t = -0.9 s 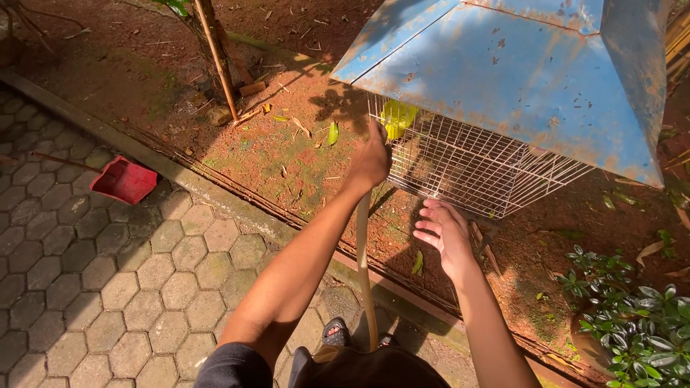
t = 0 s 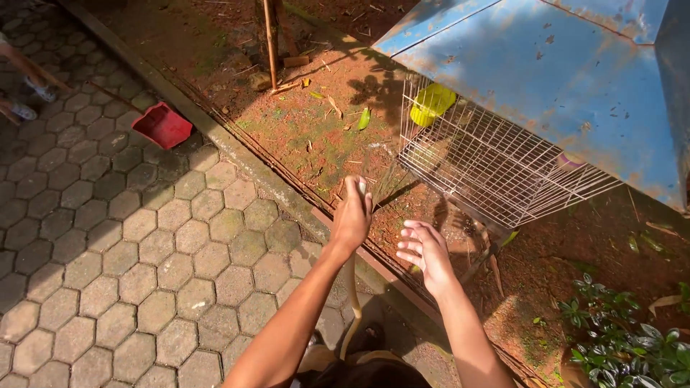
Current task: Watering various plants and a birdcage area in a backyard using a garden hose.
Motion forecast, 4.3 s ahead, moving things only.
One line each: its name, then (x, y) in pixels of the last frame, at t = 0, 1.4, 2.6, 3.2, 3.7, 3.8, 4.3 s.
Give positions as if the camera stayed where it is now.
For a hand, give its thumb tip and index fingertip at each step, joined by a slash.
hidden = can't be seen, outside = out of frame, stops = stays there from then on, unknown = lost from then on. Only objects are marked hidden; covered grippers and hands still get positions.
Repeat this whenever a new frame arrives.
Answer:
beige garden hose: (353, 293) outside hidden hidden hidden hidden hidden
right hand: (416, 225)/(405, 224) outside unknown

